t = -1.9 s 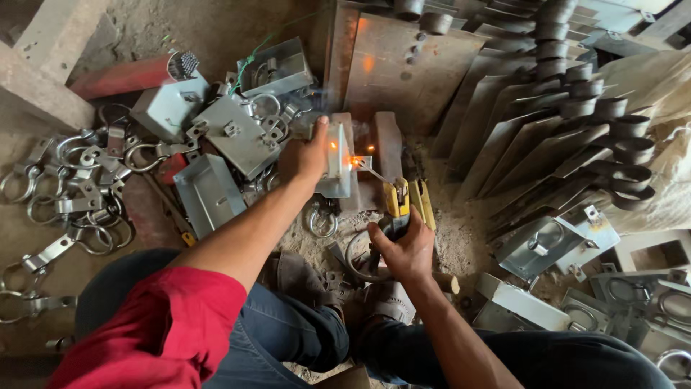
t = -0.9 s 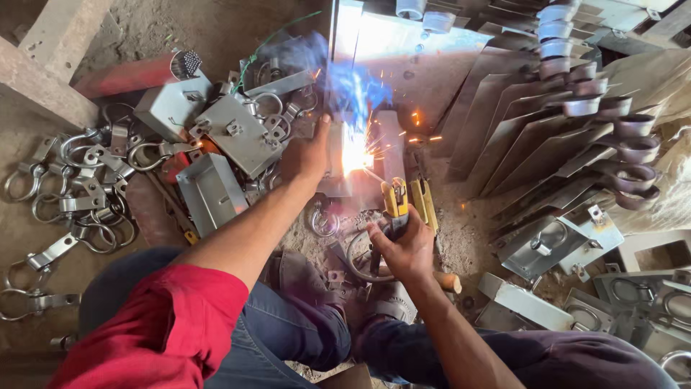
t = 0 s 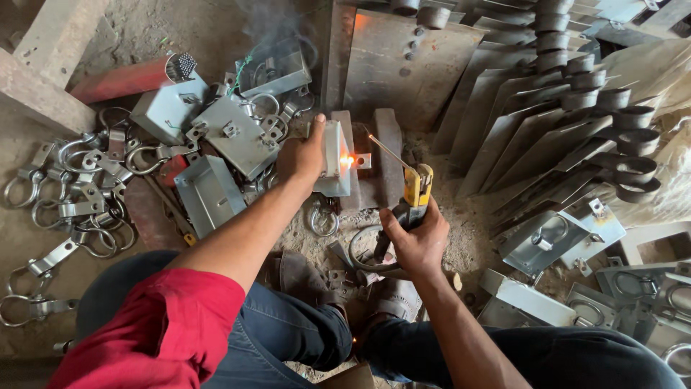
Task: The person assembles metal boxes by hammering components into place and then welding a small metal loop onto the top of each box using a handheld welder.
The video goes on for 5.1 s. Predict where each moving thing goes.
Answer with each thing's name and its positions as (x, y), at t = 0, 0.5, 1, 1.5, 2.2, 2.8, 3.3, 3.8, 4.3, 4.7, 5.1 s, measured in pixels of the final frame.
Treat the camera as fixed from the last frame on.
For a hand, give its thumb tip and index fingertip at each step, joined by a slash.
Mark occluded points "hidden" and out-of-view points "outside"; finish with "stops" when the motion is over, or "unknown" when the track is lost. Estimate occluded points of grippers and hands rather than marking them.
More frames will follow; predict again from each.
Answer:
galvanized metal box with welded tab: (335, 160) (339, 161) (343, 175) (330, 181) (333, 192) stops
yellow and black welding electrode holder: (412, 205) (419, 204) (426, 211) (409, 214) (381, 226) (379, 227) (379, 227) (376, 225) (407, 210) (399, 212) (393, 214)
left hand: (322, 117)/(313, 155) (326, 119)/(316, 156) (301, 136)/(312, 160) (292, 157)/(294, 166) (295, 169)/(305, 189) (296, 172)/(306, 188) (300, 171)/(310, 189) (297, 172)/(308, 187) (297, 170)/(306, 183) (297, 169)/(306, 185) (299, 164)/(306, 182)
right hand: (383, 211)/(403, 209) (388, 210)/(405, 208) (396, 208)/(415, 201) (384, 210)/(391, 214) (355, 233)/(364, 235) (353, 234)/(365, 232) (353, 236)/(361, 233) (353, 233)/(363, 231) (380, 213)/(392, 216) (371, 216)/(381, 217) (366, 221)/(376, 216)

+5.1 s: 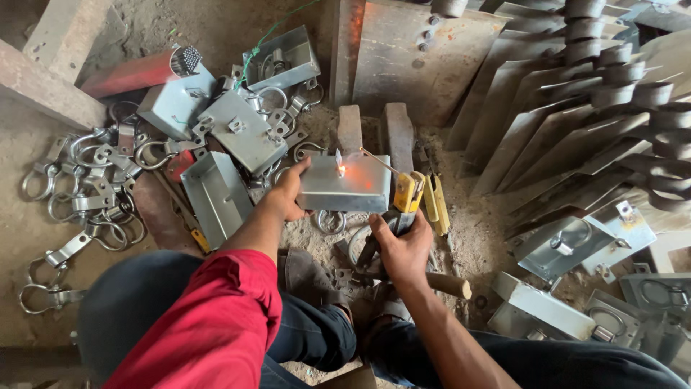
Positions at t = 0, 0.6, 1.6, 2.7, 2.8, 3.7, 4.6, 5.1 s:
galvanized metal box with welded tab: (344, 184) (357, 174) (355, 178) (358, 175) (357, 176) (358, 176) (358, 182) (351, 145)
yellow and black welding electrode holder: (403, 211) (394, 222) (389, 225) (418, 211) stops
left hand: (308, 157)/(316, 175) (313, 155)/(324, 166) (313, 156)/(323, 167) (312, 153)/(323, 161) (312, 153)/(323, 161) (316, 151)/(328, 164) (334, 153)/(338, 162) (331, 142)/(327, 144)
right hand: (374, 218)/(385, 213) (366, 231)/(388, 230) (364, 238)/(383, 230) (384, 215)/(401, 214) (385, 214)/(402, 216) (386, 210)/(402, 209) (392, 211)/(408, 211) (390, 214)/(407, 216)

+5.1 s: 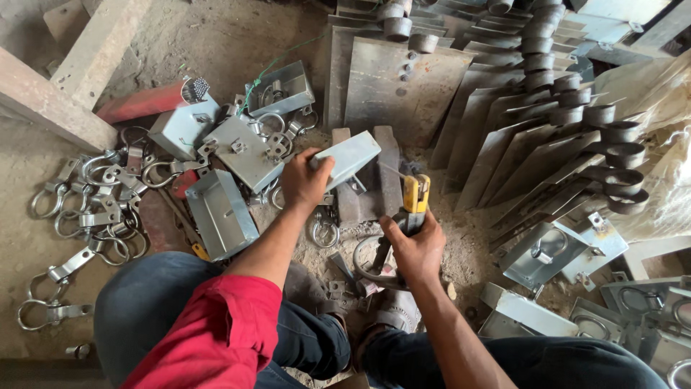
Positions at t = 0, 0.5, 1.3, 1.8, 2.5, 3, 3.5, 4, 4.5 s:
yellow and black welding electrode holder: (413, 212) (400, 215) (406, 215) (400, 216) (408, 216) (401, 214) (400, 216) (397, 216) (431, 211)
left hand: (330, 156)/(326, 159) (340, 149)/(333, 162) (342, 150)/(334, 160) (344, 150)/(334, 159) (342, 150)/(334, 157) (343, 148)/(331, 157) (342, 149)/(337, 165) (342, 150)/(336, 169) (344, 148)/(333, 155)
right hand: (386, 219)/(402, 221) (374, 222)/(391, 222) (377, 220)/(390, 221) (377, 225)/(389, 230) (382, 220)/(391, 226) (374, 222)/(387, 227) (372, 221)/(381, 231) (371, 221)/(379, 227) (402, 209)/(414, 218)

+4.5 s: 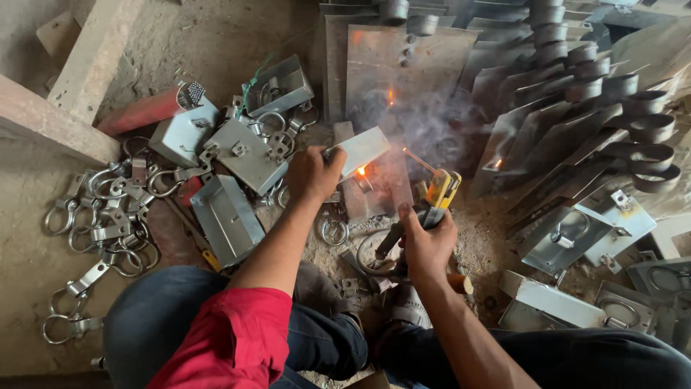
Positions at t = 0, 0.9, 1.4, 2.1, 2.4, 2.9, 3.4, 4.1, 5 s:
galvanized metal box with welded tab: (358, 152) (359, 151) (359, 151) (367, 155) (388, 157) (378, 179) (384, 190) (368, 177) (367, 167)
yellow and black welding electrode holder: (435, 206) (432, 204) (434, 202) (562, 196) (592, 204) (590, 201) (584, 196) (573, 200) (422, 201)
left hand: (340, 147)/(330, 155) (341, 148)/(333, 153) (340, 147)/(332, 154) (336, 138)/(339, 152) (329, 130)/(341, 130) (335, 151)/(346, 159) (340, 155)/(365, 167) (319, 154)/(334, 166) (432, 225)/(409, 203)
right hand: (405, 206)/(418, 215) (400, 205)/(410, 212) (402, 205)/(414, 210) (525, 199)/(536, 193) (551, 201)/(562, 194) (547, 203)/(556, 200) (544, 200)/(552, 192) (537, 203)/(544, 196) (399, 215)/(421, 204)

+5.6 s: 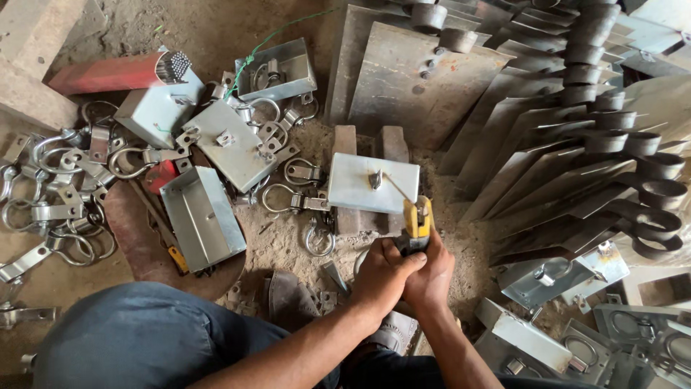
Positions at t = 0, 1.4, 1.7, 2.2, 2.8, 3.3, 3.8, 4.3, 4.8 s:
yellow and black welding electrode holder: (416, 232) (413, 235) (423, 234) (453, 232) (475, 233) (474, 240) (486, 233) (458, 217) (459, 206)
left hand: (422, 256)/(407, 250) (415, 259)/(400, 252) (423, 259)/(404, 243) (408, 245)/(416, 246) (415, 257)/(427, 258) (446, 274)/(430, 257) (383, 275)/(376, 233) (317, 220)/(302, 190) (327, 275)/(313, 250)
right hand: (387, 242)/(414, 232) (396, 249)/(406, 243) (396, 244)/(415, 237) (418, 234)/(434, 231) (446, 235)/(460, 229) (445, 238)/(449, 240) (454, 231)/(460, 234) (429, 222)/(439, 223) (425, 211)/(435, 211)

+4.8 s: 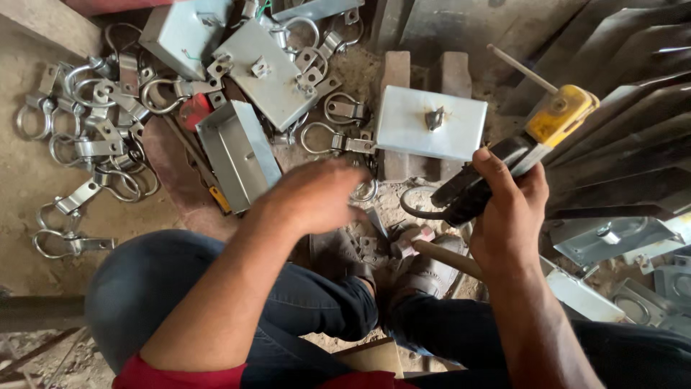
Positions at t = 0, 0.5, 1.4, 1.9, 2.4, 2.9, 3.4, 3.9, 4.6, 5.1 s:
yellow and black welding electrode holder: (529, 148) (555, 157) (579, 195) (620, 187) (628, 188) (629, 195) (630, 196) (614, 188) (585, 177) (554, 165)
small flat metal tab: (367, 246) hidden hidden hidden hidden hidden hidden hidden (428, 145) (431, 148)
left hand: (362, 222)/(347, 195) (379, 257)/(369, 235) (362, 228)/(363, 217) (371, 220)/(369, 217) (369, 230)/(369, 226) (361, 237)/(362, 235) (362, 245)/(362, 238) (388, 222)/(383, 210) (424, 146)/(434, 143) (413, 143)/(415, 139)
right hand: (484, 153)/(496, 153) (507, 161)/(520, 155) (588, 181)/(594, 162) (589, 180)/(599, 162) (579, 184)/(588, 173) (574, 191)/(584, 187) (572, 191)/(584, 188) (559, 188)/(573, 185) (539, 177)/(549, 177) (509, 169)/(520, 167)

